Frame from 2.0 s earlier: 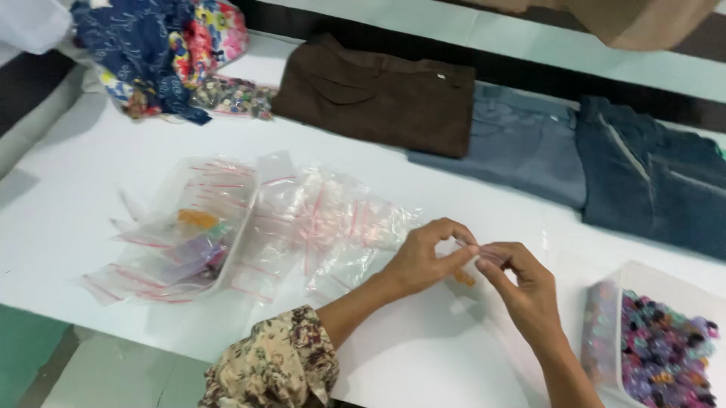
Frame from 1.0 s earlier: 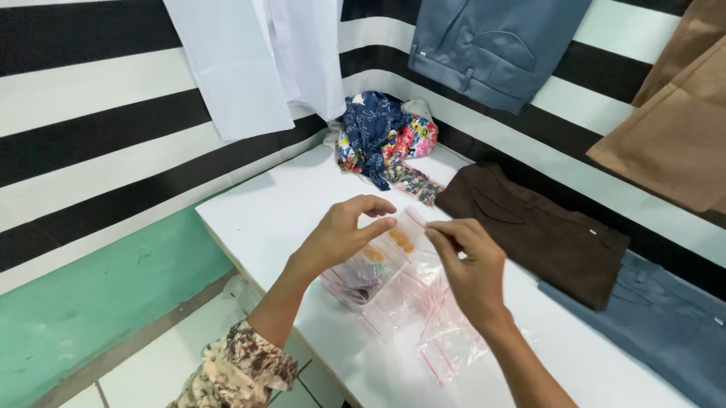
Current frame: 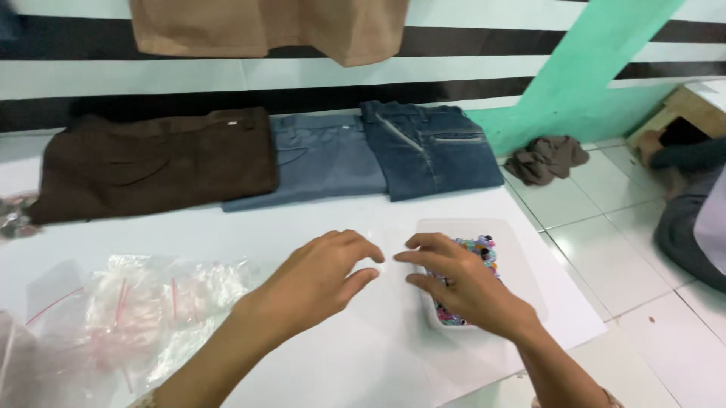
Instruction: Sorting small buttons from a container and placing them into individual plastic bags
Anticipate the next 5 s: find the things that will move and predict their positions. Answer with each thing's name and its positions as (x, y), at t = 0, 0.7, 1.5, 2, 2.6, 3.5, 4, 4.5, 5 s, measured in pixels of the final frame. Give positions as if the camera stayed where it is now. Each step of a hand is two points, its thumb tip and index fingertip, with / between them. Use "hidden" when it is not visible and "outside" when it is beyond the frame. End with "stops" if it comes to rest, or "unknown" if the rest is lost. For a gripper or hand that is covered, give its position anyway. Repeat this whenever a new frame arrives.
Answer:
small purple button: hidden hidden hidden (367, 286) (348, 291) (320, 299) stops
small purple button: hidden hidden hidden (396, 296) (342, 300) stops
small purple button: hidden hidden hidden hidden hidden hidden (421, 276) (331, 325) (327, 326)
small purple button: hidden hidden hidden hidden hidden hidden (457, 279) (341, 321) (341, 323)
left hand: (374, 274)/(382, 261) (454, 289)/(453, 293) (469, 270)/(472, 277) (365, 290)/(369, 286) (328, 296)/(333, 285) (444, 283)/(443, 282) (421, 281)/(419, 269) (328, 329)/(329, 321) (372, 298)/(386, 292)
right hand: (412, 280)/(396, 258) (508, 283)/(480, 269) (501, 296)/(492, 289) (399, 304)/(395, 288) (351, 308)/(347, 296) (468, 297)/(464, 291) (461, 285)/(457, 274) (348, 321)/(343, 315) (430, 309)/(429, 298)

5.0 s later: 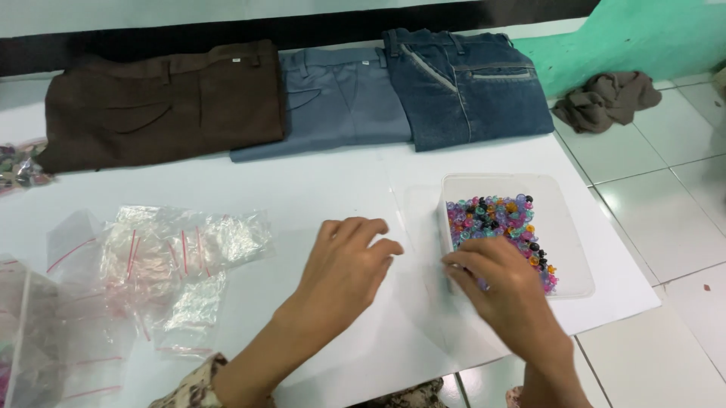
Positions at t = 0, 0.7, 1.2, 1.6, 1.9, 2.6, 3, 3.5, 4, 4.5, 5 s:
small purple button: hidden hidden (396, 255) (332, 310) stops
small purple button: hidden hidden (457, 266) (361, 305) (355, 308) stops
small purple button: hidden hidden hidden hidden hidden hidden hidden (340, 224) (338, 231) (337, 238) (335, 244)
left hand: (383, 257)/(399, 252) (463, 259)/(463, 260) (394, 251)/(377, 259) (331, 310)/(326, 308) (335, 310)/(330, 291) (468, 250)/(469, 251) (469, 248)/(469, 250) (335, 231)/(335, 222) (335, 239)/(332, 232) (403, 239)/(404, 234) (465, 247)/(465, 250)
right hand: (447, 273)/(447, 260) (481, 265)/(482, 270) (464, 275)/(460, 257) (361, 308)/(359, 298) (366, 313)/(361, 299) (504, 272)/(501, 256) (499, 267)/(497, 264) (456, 248)/(453, 239) (355, 235)/(348, 231) (444, 257)/(440, 245) (499, 259)/(492, 256)

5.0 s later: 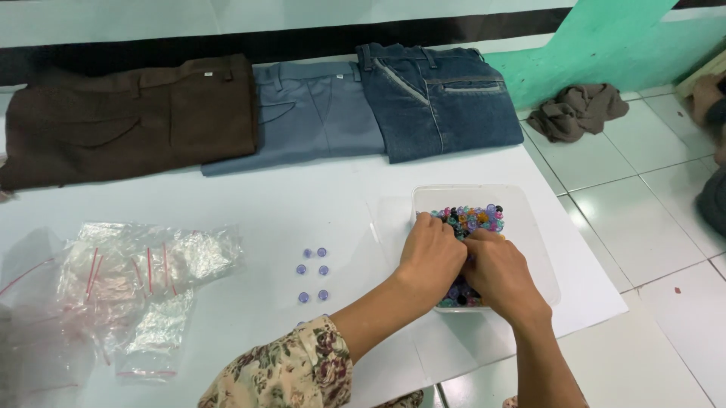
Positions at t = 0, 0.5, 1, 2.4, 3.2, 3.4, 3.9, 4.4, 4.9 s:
clear zip bag for purple buttons: hidden hidden hidden (145, 368) (281, 242) (283, 248) (274, 260) (265, 269) (255, 250)
left hand: (437, 256)/(437, 260) (411, 257)/(426, 256) (293, 353)/(297, 352) outside/(118, 407) (285, 245)/(282, 248) (285, 252)/(275, 257) (290, 273)/(277, 260) (284, 285)/(288, 250) (270, 268)/(268, 230)
right hand: (471, 268)/(464, 265) (465, 243)/(460, 232) (334, 342)/(331, 331) (165, 368)/(170, 361) (304, 237)/(296, 227) (296, 255)/(291, 244) (277, 275)/(275, 274) (284, 273)/(276, 272) (320, 257)/(316, 240)

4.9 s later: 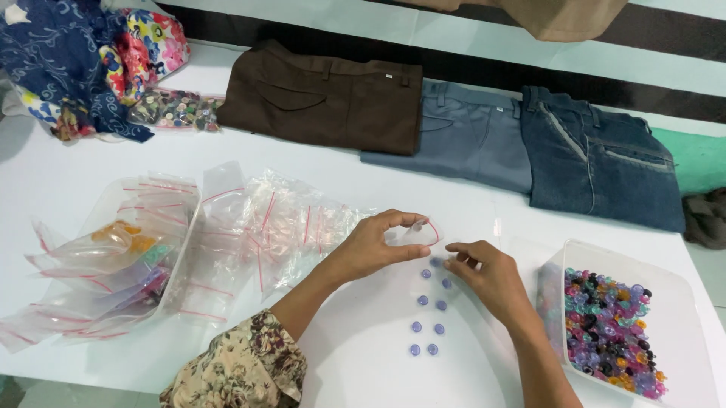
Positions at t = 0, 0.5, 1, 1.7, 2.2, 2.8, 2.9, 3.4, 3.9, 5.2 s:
clear zip bag for purple buttons: (413, 236) (414, 240) (416, 246) (411, 229) (412, 237) (417, 245) (415, 245) (401, 219) (417, 244) (408, 231)
small purple button: (446, 283) (446, 283) (446, 283) (448, 264) (449, 250) hidden hidden hidden hidden hidden
small purple button: (441, 305) (441, 305) (441, 305) (441, 305) (441, 305) (441, 305) (441, 305) (445, 282) (449, 259) hidden
small purple button: (447, 264) (455, 237) hidden hidden hidden hidden hidden hidden hidden hidden
left hand: (427, 256)/(425, 222) (428, 260)/(427, 225) (431, 266)/(431, 229) (425, 249)/(423, 213) (428, 256)/(426, 220) (431, 265)/(431, 227) (431, 265)/(431, 227) (415, 235)/(413, 201) (430, 264)/(431, 224) (421, 248)/(422, 215)
right hand: (450, 263)/(449, 246) (455, 245)/(456, 230) (455, 248)/(455, 228) (431, 281)/(431, 262) (446, 257)/(445, 244) (449, 253)/(450, 234) (448, 253)/(448, 235) (425, 310)/(412, 299) (446, 265)/(444, 251) (418, 331)/(412, 334)

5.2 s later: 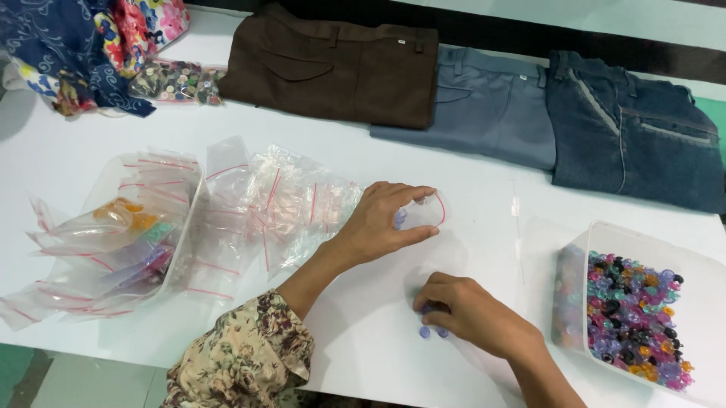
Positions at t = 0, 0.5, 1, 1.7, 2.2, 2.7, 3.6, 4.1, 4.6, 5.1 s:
clear zip bag for purple buttons: (420, 213) (433, 233) (437, 242) (425, 213) (444, 244) (443, 246) (445, 240) (473, 225) (471, 230) (465, 220)
small purple button: (442, 332) (442, 332) (442, 332) (466, 293) (485, 260) (483, 259) hidden hidden hidden hidden
left hand: (433, 232)/(435, 196) (446, 257)/(451, 216) (450, 265)/(457, 224) (438, 232)/(442, 197) (457, 269)/(466, 225) (456, 272)/(467, 227) (440, 222)/(471, 223) (464, 260)/(469, 242) (455, 254)/(458, 242) (456, 235)/(454, 235)
right hand: (428, 317)/(422, 319) (466, 265)/(464, 251) (476, 251)/(474, 233) (424, 353)/(416, 362) (482, 265)/(480, 253) (480, 266)/(478, 246) (458, 255)/(464, 232) (488, 238)/(490, 234) (462, 247)/(468, 233) (471, 241)/(470, 237)

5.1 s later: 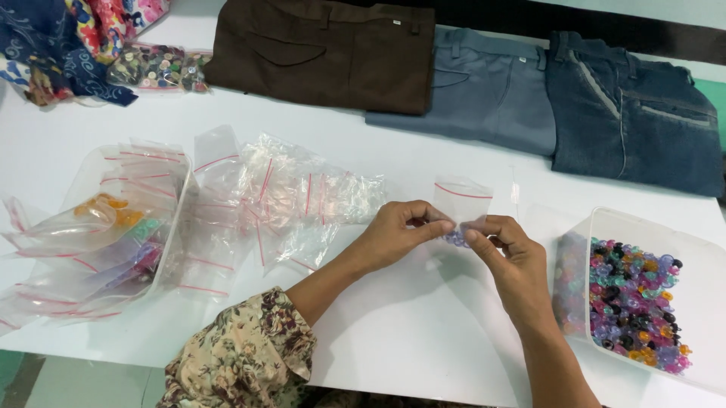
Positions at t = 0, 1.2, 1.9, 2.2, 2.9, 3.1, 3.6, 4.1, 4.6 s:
clear zip bag for purple buttons: (461, 212) (471, 219) (465, 228) (459, 236) (450, 239) (445, 241) (337, 235) (64, 208) (40, 215)
left hand: (452, 228)/(449, 228) (454, 238)/(452, 230) (460, 245)/(456, 231) (459, 236)/(458, 218) (454, 232)/(453, 229) (452, 234)/(452, 230) (335, 215)/(337, 203) (103, 243)/(111, 242) (84, 248)/(88, 248)
right hand: (466, 234)/(465, 230) (461, 239)/(466, 232) (469, 231)/(469, 231) (463, 238)/(464, 236) (471, 238)/(472, 235) (472, 238)/(473, 233) (388, 222)/(385, 218) (102, 174)/(97, 161) (58, 194)/(38, 194)

